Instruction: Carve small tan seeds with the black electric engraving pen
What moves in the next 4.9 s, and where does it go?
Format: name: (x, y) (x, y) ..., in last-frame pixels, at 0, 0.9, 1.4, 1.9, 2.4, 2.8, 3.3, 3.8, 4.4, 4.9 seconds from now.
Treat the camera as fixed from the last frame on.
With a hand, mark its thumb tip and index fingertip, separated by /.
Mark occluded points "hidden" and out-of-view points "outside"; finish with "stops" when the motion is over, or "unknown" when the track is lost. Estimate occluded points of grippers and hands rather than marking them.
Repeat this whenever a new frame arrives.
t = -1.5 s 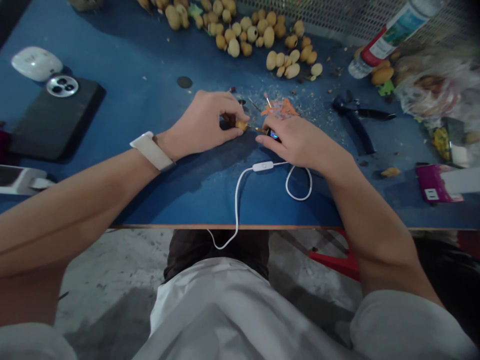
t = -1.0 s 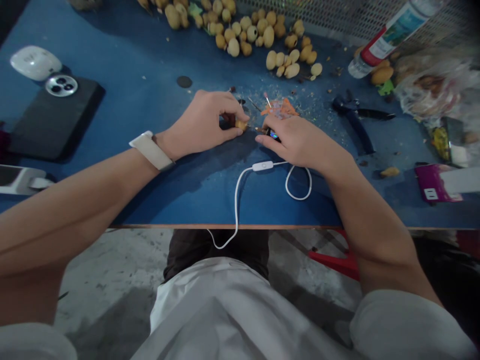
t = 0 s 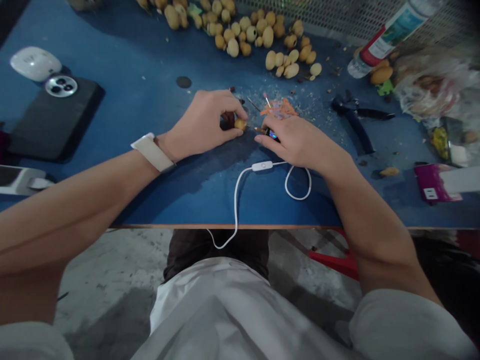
black electric engraving pen: (273, 136) (272, 135) (274, 136) (291, 128) (290, 127) (290, 113) (279, 113) (297, 95) (293, 106) (294, 109)
small tan seed: (241, 124) (240, 124) (239, 124) (239, 124) (238, 121) (236, 119) (239, 120) (233, 113) (236, 120) (235, 119)
left hand: (241, 130)/(243, 127) (241, 133)/(239, 126) (241, 133)/(239, 126) (239, 130)/(239, 124) (237, 131)/(239, 125) (238, 128)/(241, 123) (243, 129)/(236, 114) (247, 123)/(233, 112) (243, 129)/(235, 120) (245, 129)/(235, 119)
right hand: (252, 139)/(258, 137) (253, 140)/(259, 137) (256, 147)/(261, 135) (272, 143)/(283, 121) (287, 110)/(288, 117) (284, 125)/(279, 108) (262, 105)/(266, 106) (316, 53)/(280, 90) (282, 91)/(270, 104) (267, 101)/(266, 109)

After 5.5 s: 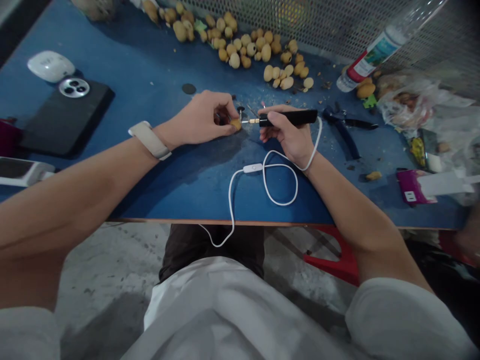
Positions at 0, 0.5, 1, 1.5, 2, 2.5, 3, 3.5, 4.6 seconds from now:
left hand: (248, 131)/(234, 122) (244, 133)/(232, 124) (243, 135)/(239, 123) (244, 135)/(239, 128) (242, 135)/(242, 127) (254, 132)/(243, 126) (247, 132)/(242, 128) (254, 129)/(240, 126) (255, 129)/(237, 126)

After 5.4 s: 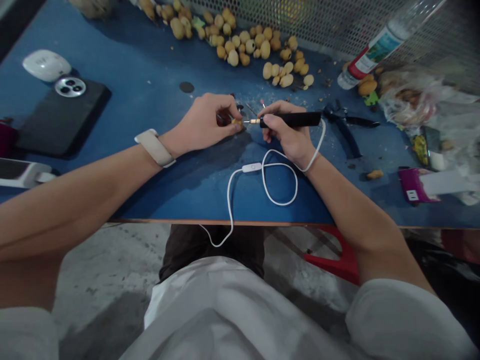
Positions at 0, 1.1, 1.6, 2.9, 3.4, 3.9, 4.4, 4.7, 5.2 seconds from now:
black electric engraving pen: (289, 120) (289, 119) (290, 119) (290, 120) (290, 120) (291, 119) (288, 122) (304, 113) (294, 118)
small tan seed: (238, 123) (237, 123) (237, 124) (236, 122) (236, 122) (236, 122) (236, 122) (233, 114) (235, 120)
left hand: (256, 126)/(236, 126) (248, 130)/(239, 129) (250, 128)/(239, 129) (251, 128)/(237, 125) (252, 128)/(237, 124) (251, 128)/(235, 124) (248, 128)/(240, 123) (247, 121)/(236, 122) (250, 127)/(239, 120)
right hand: (258, 112)/(259, 121) (256, 111)/(259, 122) (256, 111)/(257, 123) (258, 112)/(259, 121) (258, 110)/(259, 121) (257, 109)/(261, 120) (255, 115)/(259, 122) (278, 98)/(273, 109) (265, 107)/(262, 118)

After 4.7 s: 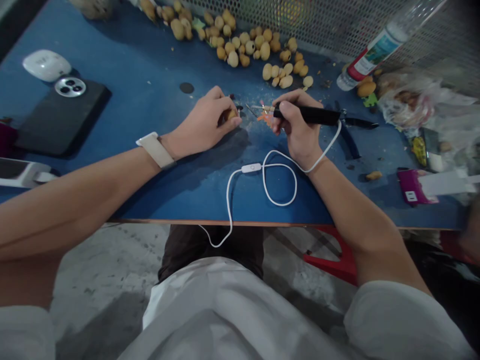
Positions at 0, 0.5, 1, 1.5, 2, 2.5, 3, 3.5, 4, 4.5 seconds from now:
black electric engraving pen: (304, 114) (293, 119) (288, 122) stops
left hand: (247, 122)/(236, 123) (249, 128)/(239, 121) (247, 128)/(237, 123) (247, 129)/(236, 122) (240, 129)/(237, 124) (241, 129)/(236, 124) stops
right hand: (278, 99)/(272, 110) (264, 108)/(262, 119) (257, 114)/(257, 122) (258, 114)/(260, 120) (256, 114)/(260, 121) (255, 114)/(260, 122) (251, 115)/(261, 121) stops

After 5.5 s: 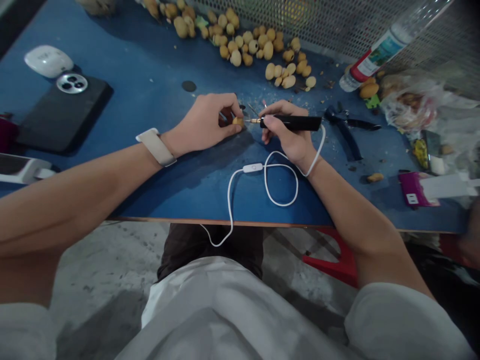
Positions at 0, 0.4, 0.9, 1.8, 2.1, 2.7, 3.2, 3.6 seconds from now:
black electric engraving pen: (289, 123) (324, 103) (316, 109) (297, 117) stops
right hand: (258, 113)/(261, 119) (305, 77)/(305, 82) (294, 87)/(291, 89) (272, 105)/(264, 117) (269, 106)/(265, 117) (268, 106)/(264, 117) (270, 104)/(265, 117) (272, 104)/(265, 117)

